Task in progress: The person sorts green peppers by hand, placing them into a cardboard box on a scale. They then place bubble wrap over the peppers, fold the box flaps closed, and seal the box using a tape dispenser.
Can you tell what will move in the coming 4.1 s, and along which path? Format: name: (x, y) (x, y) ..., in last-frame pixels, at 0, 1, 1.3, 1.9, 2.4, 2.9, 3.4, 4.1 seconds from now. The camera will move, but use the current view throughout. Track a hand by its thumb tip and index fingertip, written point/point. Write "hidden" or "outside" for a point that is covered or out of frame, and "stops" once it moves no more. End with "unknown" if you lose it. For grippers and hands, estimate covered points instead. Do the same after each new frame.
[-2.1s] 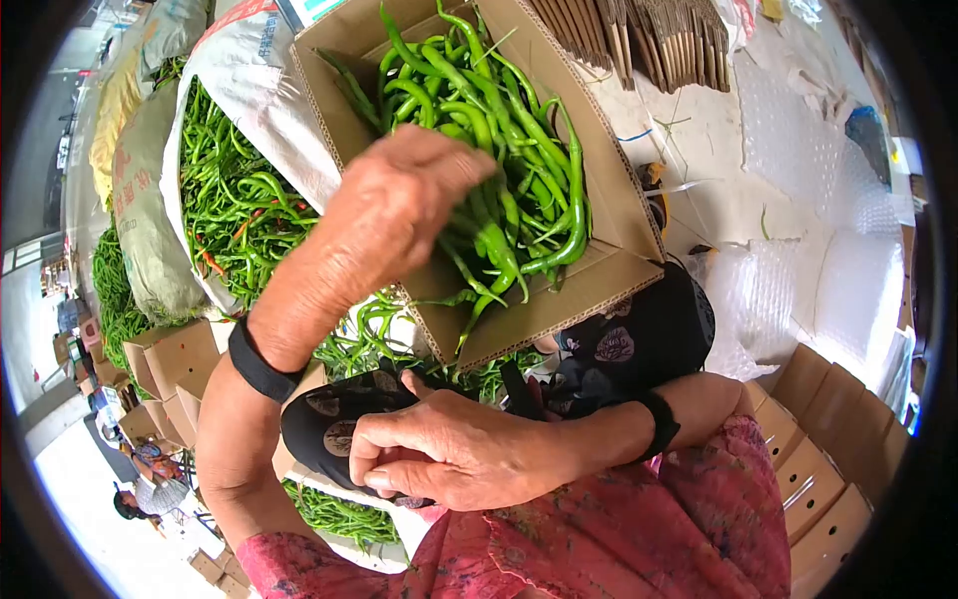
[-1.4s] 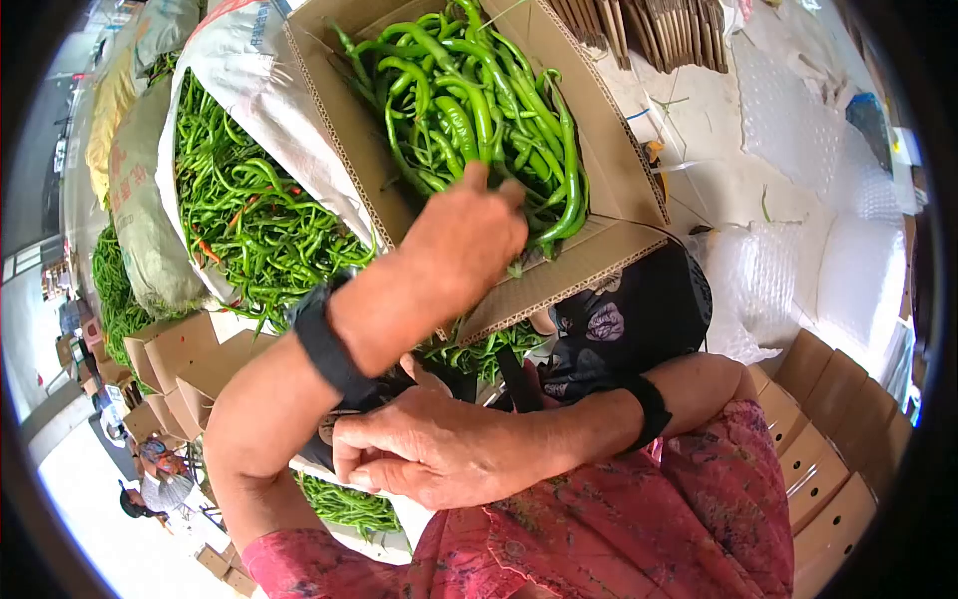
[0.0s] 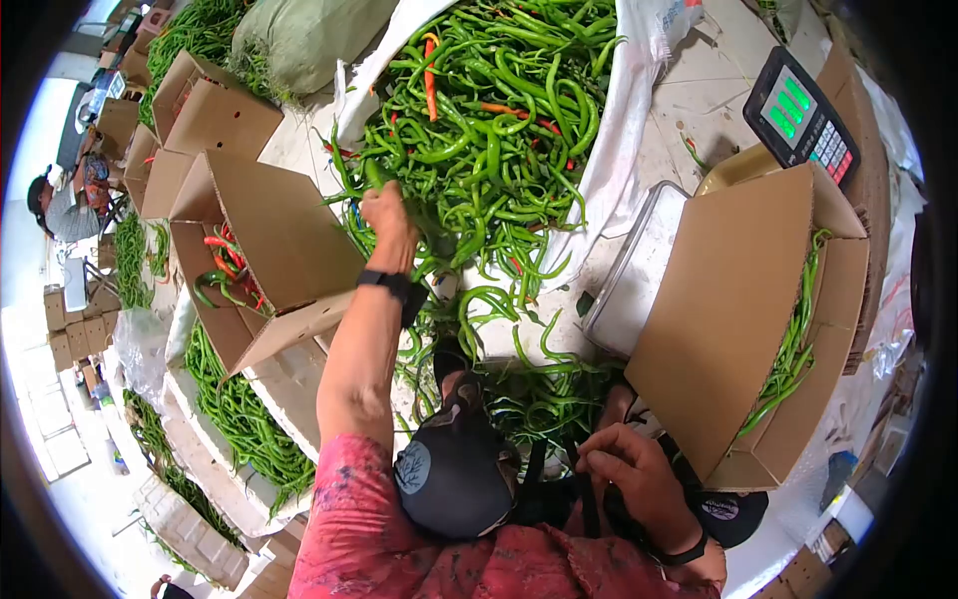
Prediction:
long curved green pepper: (374, 180) (541, 211) (663, 241) (724, 341) (737, 456) (694, 491) hidden hidden
thick hooked green pepper: (371, 172) (515, 166) (654, 169) (735, 251) (724, 199) hidden hidden hidden
bunch of green peppers: (539, 397) (539, 397) (539, 397) (539, 397) (539, 397) (539, 397) (539, 397) (562, 399)
left hand: (395, 176)/(393, 183) (545, 216)/(538, 175) (679, 226)/(663, 183) (748, 345)/(734, 263) (738, 254)/(723, 206) (669, 507)/(698, 448) (485, 371)/(504, 320) (519, 424)/(567, 381)
right hand: (595, 458)/(583, 455) (641, 491)/(616, 479) (647, 498)/(627, 490) (662, 496)/(679, 420) (758, 488)/(746, 470) (677, 500)/(669, 480) (590, 423)/(594, 407) (557, 414)/(561, 412)

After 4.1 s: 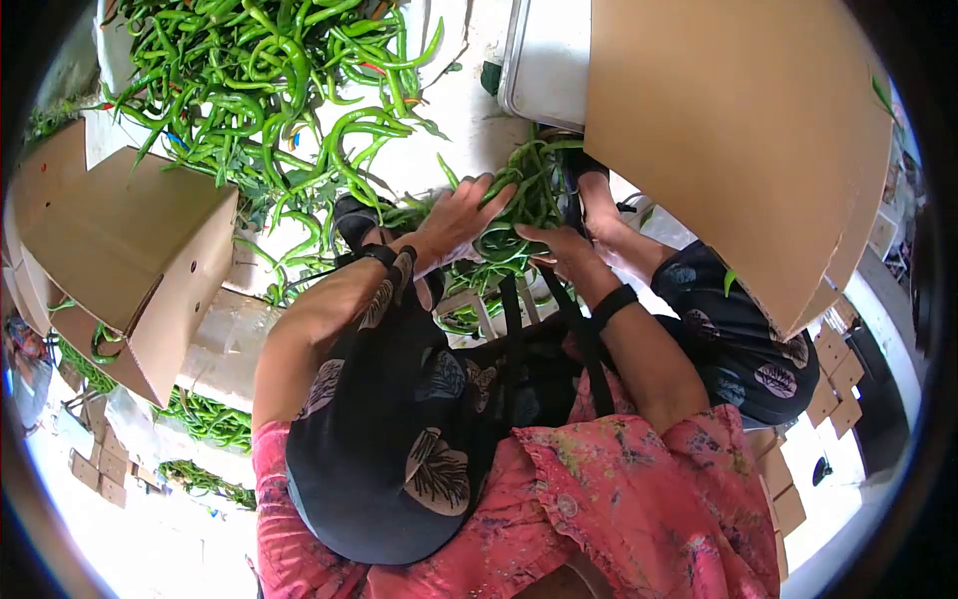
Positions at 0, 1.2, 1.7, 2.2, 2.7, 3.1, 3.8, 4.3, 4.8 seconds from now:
bunch of green peppers: (516, 207) (170, 470) (207, 468) (228, 426) stops

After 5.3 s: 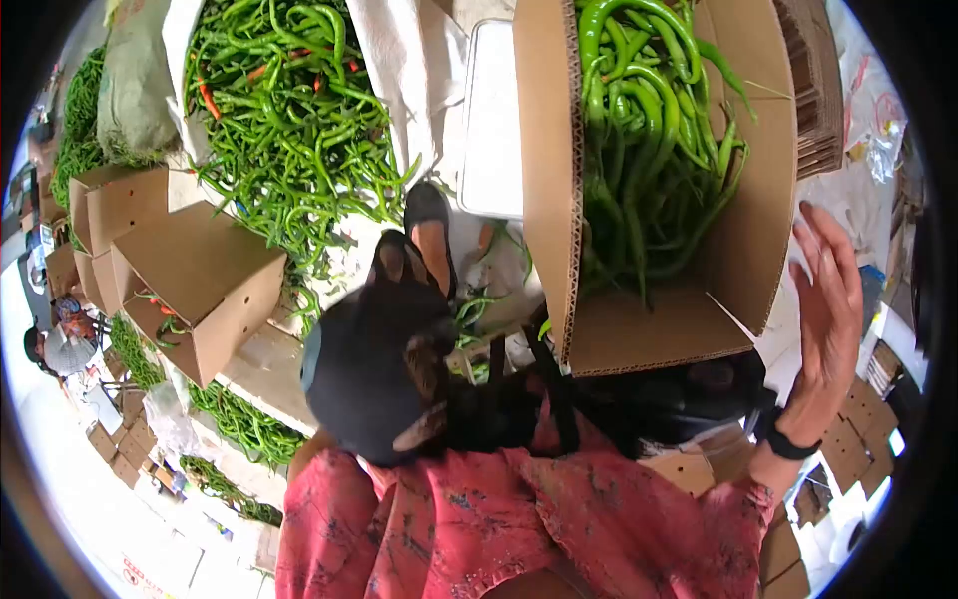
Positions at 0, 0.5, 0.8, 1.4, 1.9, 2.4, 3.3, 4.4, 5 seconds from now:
cardboard box of green peppers: (651, 172) (644, 126) (620, 163) (588, 143) (585, 140) (599, 145) (623, 170) (614, 156) (614, 156)
left hand: (404, 242)/(398, 243) (310, 220)/(306, 223) (483, 182)/(435, 45) (499, 86)/(476, 86) (470, 94)/(457, 102) (479, 90)/(452, 95) (591, 52)/(594, 38) (635, 310)/(719, 199) (405, 284)/(434, 184)
right hand: (828, 247)/(814, 208) (736, 282)/(738, 272) (674, 314)/(671, 294) (697, 264)/(705, 261) (709, 254)/(714, 252) (738, 236)/(731, 246) (732, 297)/(799, 268) (762, 407)/(781, 346) outside

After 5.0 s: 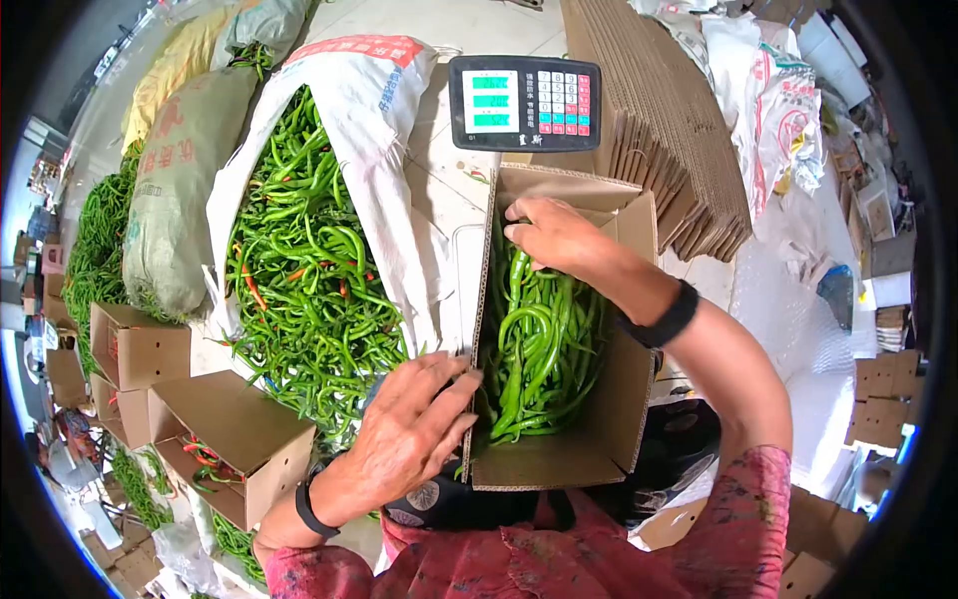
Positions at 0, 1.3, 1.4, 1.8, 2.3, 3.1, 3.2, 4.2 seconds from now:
curled green pepper: (549, 226) (549, 226) (549, 226) (549, 226) (549, 226) (549, 226) (559, 233) (300, 229)
left hand: (465, 421)/(475, 379) (425, 405)/(428, 384) (425, 405)/(428, 384) (426, 405)/(432, 385) (432, 403)/(439, 382) (546, 306)/(556, 292) (556, 271)/(559, 258) (289, 261)/(283, 228)
right hand: (512, 235)/(515, 220) (726, 263)/(718, 263) (730, 293)/(722, 295) (689, 369)/(686, 370) (708, 344)/(700, 344) (669, 459)/(659, 441) (662, 465)/(653, 446) (662, 459)/(651, 444)

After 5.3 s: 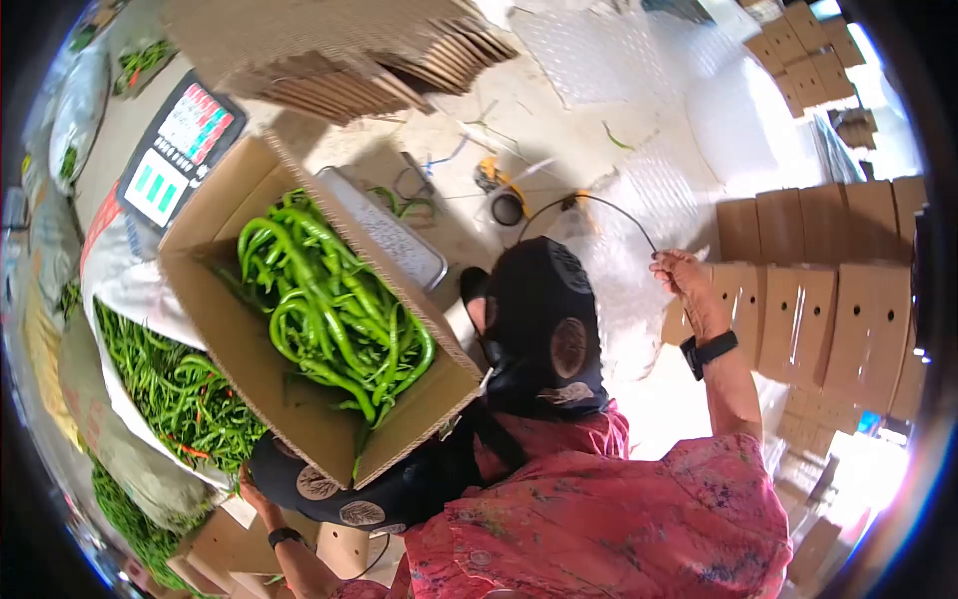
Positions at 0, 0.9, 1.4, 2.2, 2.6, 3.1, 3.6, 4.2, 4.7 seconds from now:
bubble wrap sheet: (644, 240) (694, 274) (682, 187) (575, 469) (176, 371) (301, 387) (315, 355) (314, 339) (302, 304)
bubble wrap sheet: (651, 210) (662, 214) (748, 143) (551, 243) (640, 197) (648, 205) stops
left hand: (251, 471)/(247, 462) (209, 439)/(192, 413) (604, 335)/(575, 274) (746, 363)/(735, 284) unknown
right hand: (657, 253)/(651, 254) (678, 254)/(680, 241) (748, 313)/(817, 298) (750, 298)/(747, 277) (748, 205)/(744, 190) (307, 329)/(293, 254) (343, 297)/(323, 260) (263, 311)/(281, 257) (290, 283)/(308, 217)

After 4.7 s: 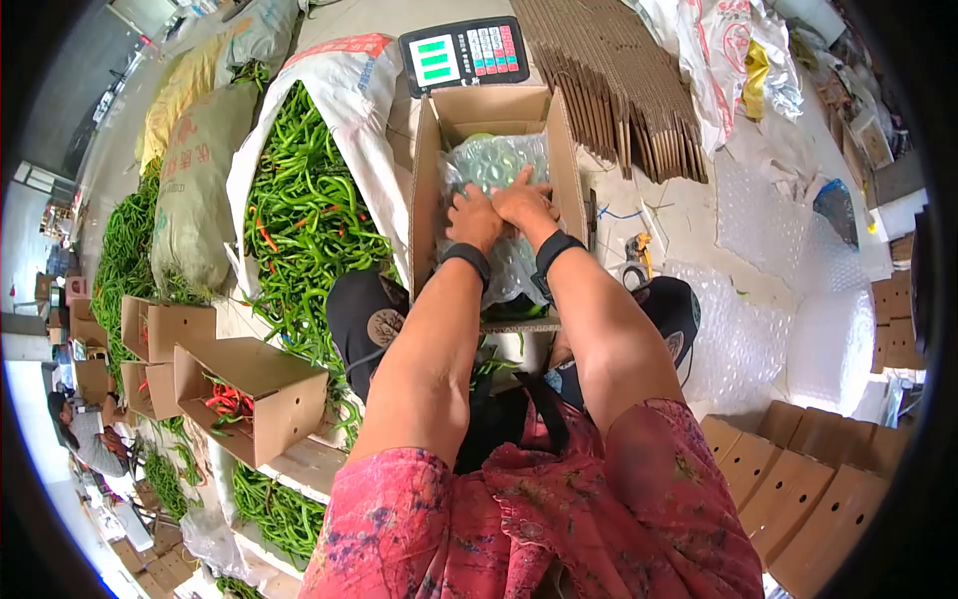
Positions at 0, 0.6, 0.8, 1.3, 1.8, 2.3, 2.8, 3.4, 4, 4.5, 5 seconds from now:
cardboard box of green peppers: (497, 207) (497, 207) (497, 207) (497, 212) (495, 217) (496, 220) (498, 221) (494, 234) (505, 236) (510, 248) (516, 244)
bubble wrap sheet: (498, 202) (501, 203) (511, 205) (510, 229) (515, 248) (509, 235) (508, 215) (498, 252) (498, 223) stops
left hand: (505, 211)/(467, 191) (490, 180)/(457, 157) (494, 160)/(452, 143) (503, 135)/(488, 103) (516, 180)/(508, 168) (522, 197)/(510, 164) (498, 248)/(505, 168) (487, 261)/(497, 185) (478, 243)/(505, 187) (481, 236)/(498, 194) (482, 235)/(498, 192)
right hand: (494, 189)/(534, 164) (496, 233)/(499, 178) (500, 245)/(503, 190) (472, 252)/(504, 185) (475, 247)/(502, 206) (523, 354)/(490, 275) (513, 288)/(526, 263) (521, 348)/(529, 329) (475, 299)/(470, 290) (458, 312)/(450, 311) (475, 306)/(466, 301)

